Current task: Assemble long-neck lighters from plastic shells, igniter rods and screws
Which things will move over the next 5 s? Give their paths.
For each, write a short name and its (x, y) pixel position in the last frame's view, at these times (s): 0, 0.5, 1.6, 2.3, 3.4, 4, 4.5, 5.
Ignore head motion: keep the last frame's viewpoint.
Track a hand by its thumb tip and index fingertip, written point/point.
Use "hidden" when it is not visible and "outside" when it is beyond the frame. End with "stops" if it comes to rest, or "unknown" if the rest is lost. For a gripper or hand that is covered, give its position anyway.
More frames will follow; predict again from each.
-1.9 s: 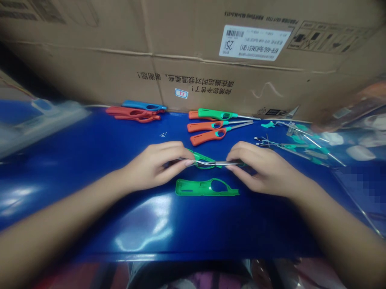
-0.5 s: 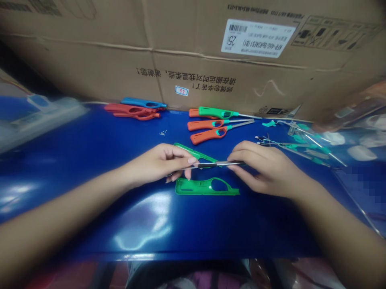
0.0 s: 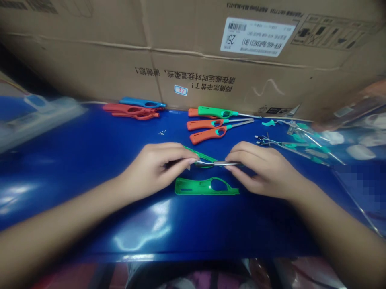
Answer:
metal igniter rod with wires: (222, 164) (222, 161) (217, 162) (216, 167) (217, 170) (215, 172) (214, 169) (212, 175)
left hand: (193, 163)/(200, 161) (192, 158)/(197, 158) (197, 166)/(198, 162) (204, 168)/(208, 163) (201, 175)/(207, 169) (204, 176)/(208, 173) (205, 176)/(210, 173) (210, 176)/(205, 190)
right hand: (230, 168)/(226, 165) (233, 166)/(227, 163) (227, 167)/(222, 165) (223, 171)/(218, 172) (220, 176)/(217, 171) (219, 177)/(214, 173) (221, 171)/(216, 173) (217, 180)/(213, 178)

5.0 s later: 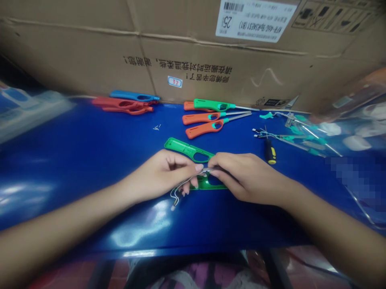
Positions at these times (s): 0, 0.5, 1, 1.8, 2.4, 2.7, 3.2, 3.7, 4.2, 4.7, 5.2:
metal igniter rod with wires: (208, 170) (207, 172) (210, 173) (222, 183) (234, 175) (235, 183) (234, 181) (232, 181) (227, 172) (219, 168) (221, 167)
green lighter shell half (base): (202, 183) (202, 183) (202, 183) (202, 183) (202, 183) (204, 182) (203, 181) (202, 180) (198, 170) (193, 166) (193, 165)
left hand: (206, 171)/(201, 185) (202, 176)/(207, 178) (200, 177)/(206, 179) (212, 194)/(217, 189) (202, 179)/(207, 163) (202, 180)/(205, 181) (201, 182)/(204, 183) (200, 181)/(202, 183) (196, 170)/(197, 171) (193, 164)/(193, 165) (193, 163)/(192, 165)
right hand: (213, 175)/(209, 173) (213, 172)/(207, 172) (213, 174)/(211, 175) (211, 191)/(232, 185) (230, 179)/(252, 183) (230, 187)/(241, 183) (238, 182)/(236, 181) (239, 184)/(240, 185) (230, 173)/(231, 175) (220, 170)/(227, 169) (220, 171)/(215, 167)

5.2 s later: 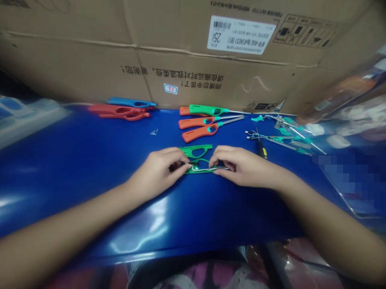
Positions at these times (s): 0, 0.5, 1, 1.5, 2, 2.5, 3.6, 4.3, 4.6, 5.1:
metal igniter rod with wires: (217, 168) (216, 170) (215, 170) (206, 171) (208, 171) stops
left hand: (190, 166)/(189, 168) (192, 166)/(190, 167) (192, 167)/(190, 168) (192, 167)/(191, 168) (191, 167)/(190, 167) (193, 167)/(192, 168) (194, 169)/(193, 169) (190, 170)/(194, 163) (187, 178)/(191, 163) (186, 178)/(194, 167)
right hand: (216, 172)/(211, 169) (213, 173)/(213, 172) (209, 176)/(214, 172) (208, 173)/(211, 175) (213, 178)/(214, 179) (210, 176)/(207, 171) (208, 176)/(197, 164) (210, 177)/(196, 165) (209, 176)/(198, 165) (208, 175)/(202, 168)

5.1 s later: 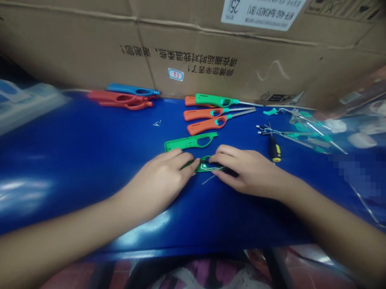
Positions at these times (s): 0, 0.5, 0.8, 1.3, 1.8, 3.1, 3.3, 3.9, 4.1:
metal igniter rod with wires: (218, 168) (221, 169) (222, 170) (221, 172) (224, 175) (244, 164) stops
small teal trigger piece: (270, 112) (270, 112) (270, 112) (270, 112) (270, 112) (270, 112) (274, 111) (282, 114) (266, 117)
left hand: (190, 174)/(200, 163) (193, 175)/(201, 164) (194, 174)/(208, 169) (194, 175)/(209, 174) (197, 177)/(210, 176) (195, 170)/(207, 165) (195, 170)/(205, 168) stops
right hand: (214, 172)/(208, 163) (217, 176)/(212, 168) (218, 176)/(214, 172) (224, 170)/(223, 173) (225, 176)/(226, 174) (271, 119)/(264, 112) (273, 119)/(266, 116) (275, 118)/(271, 114) (258, 117)/(258, 118)

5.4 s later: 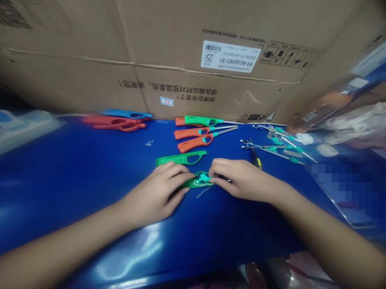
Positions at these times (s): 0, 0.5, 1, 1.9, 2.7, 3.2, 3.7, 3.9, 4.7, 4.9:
metal igniter rod with wires: (215, 181) hidden hidden (210, 186) (214, 181) (226, 176) stops
small teal trigger piece: (204, 177) (200, 182) (199, 184) (198, 184) (197, 185) (196, 179) stops
left hand: (187, 188)/(198, 180) (187, 188)/(199, 182) (188, 190)/(201, 181) (188, 192)/(197, 181) (194, 189)/(190, 189) (190, 185)/(193, 175) (182, 189)/(192, 180) (184, 186)/(194, 178) (185, 186)/(196, 179) (187, 181)/(195, 171)
right hand: (212, 181)/(213, 183) (208, 185)/(212, 190) (210, 188)/(213, 193) (207, 188)/(212, 195) (204, 193)/(200, 182) (238, 145)/(236, 142) (276, 132)/(273, 131) (268, 134)/(268, 132) (267, 134)/(262, 134) (263, 138)/(262, 137)

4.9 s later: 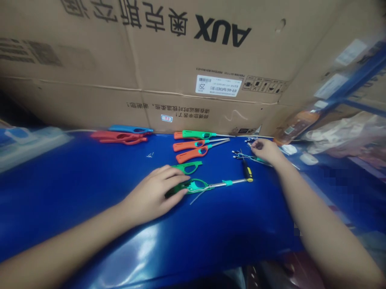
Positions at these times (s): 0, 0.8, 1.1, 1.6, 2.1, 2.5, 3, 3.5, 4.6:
metal igniter rod with wires: (221, 184) (221, 184) (221, 184) (212, 186) (215, 187) stops
small clear gas tank: (256, 144) (244, 142) (216, 160) (177, 176) (178, 181) (180, 183) (181, 187) stops
left hand: (185, 188)/(192, 180) (187, 152)/(190, 147) (200, 160)/(204, 156) (179, 180)/(179, 183) (179, 178)/(177, 199) (180, 180)/(177, 199) (182, 187)/(186, 190) (184, 189)/(189, 185) (185, 189)/(189, 186)
right hand: (253, 149)/(252, 148) (240, 147)/(238, 142) (214, 163)/(218, 159) (196, 202)/(194, 184) (197, 192)/(199, 194) (198, 183)/(201, 185) (198, 187)/(199, 183) (197, 190)/(196, 195) (196, 188)/(192, 192)

